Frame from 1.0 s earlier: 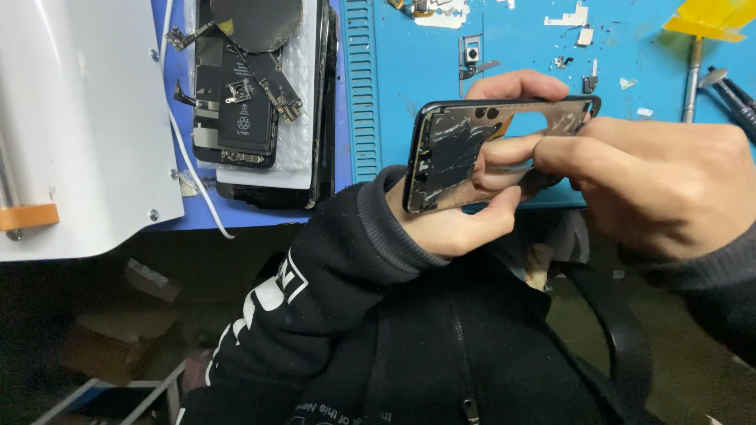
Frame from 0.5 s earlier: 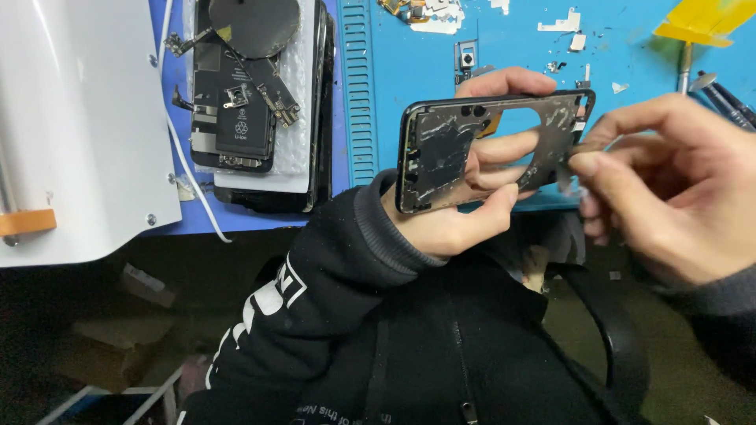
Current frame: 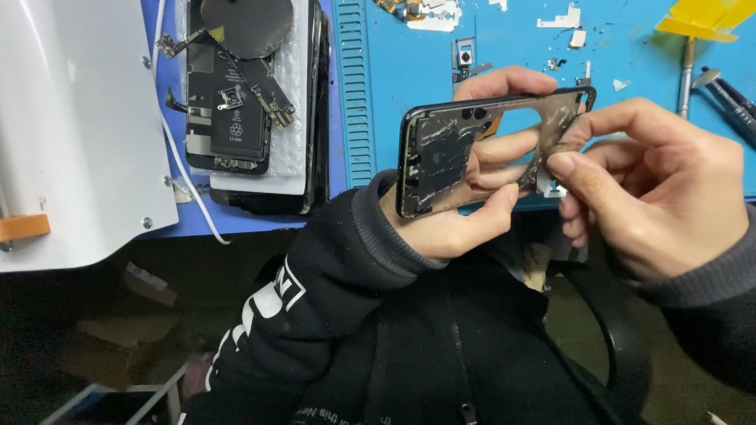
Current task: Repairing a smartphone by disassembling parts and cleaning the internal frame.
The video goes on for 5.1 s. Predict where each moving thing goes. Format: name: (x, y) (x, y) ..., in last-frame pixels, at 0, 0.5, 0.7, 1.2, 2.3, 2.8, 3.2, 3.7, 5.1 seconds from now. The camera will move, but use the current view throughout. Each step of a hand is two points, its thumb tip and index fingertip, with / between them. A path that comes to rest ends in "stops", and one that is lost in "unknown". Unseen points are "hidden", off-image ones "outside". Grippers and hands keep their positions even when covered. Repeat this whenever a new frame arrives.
thin metal razor blade: (550, 176) (532, 177) (530, 179) (537, 175) (535, 176) (528, 174) (585, 164) (527, 176) (591, 141)
left hand: (502, 193)/(538, 90) (503, 200)/(545, 94) (499, 197)/(551, 117) (501, 192)/(542, 98) (513, 188)/(531, 85) (504, 193)/(542, 96) (504, 185)/(553, 100) (506, 191)/(558, 126) (503, 187)/(542, 94)
right hand: (560, 162)/(566, 147) (558, 160)/(562, 147) (561, 159)/(555, 139) (577, 169)/(551, 141) (546, 164)/(566, 155) (548, 157)/(556, 138) (595, 144)/(605, 128) (552, 159)/(554, 136) (587, 156)/(590, 130)

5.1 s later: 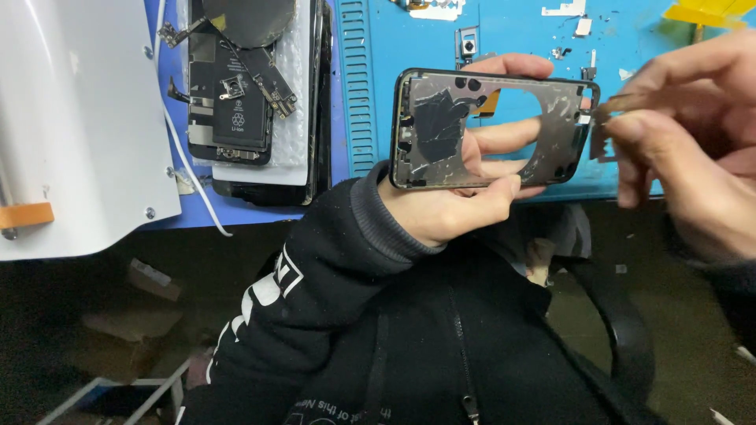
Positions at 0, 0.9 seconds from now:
thin metal razor blade: (600, 132) (645, 228)
right hand: (596, 148)/(599, 121) (671, 188)/(670, 166)

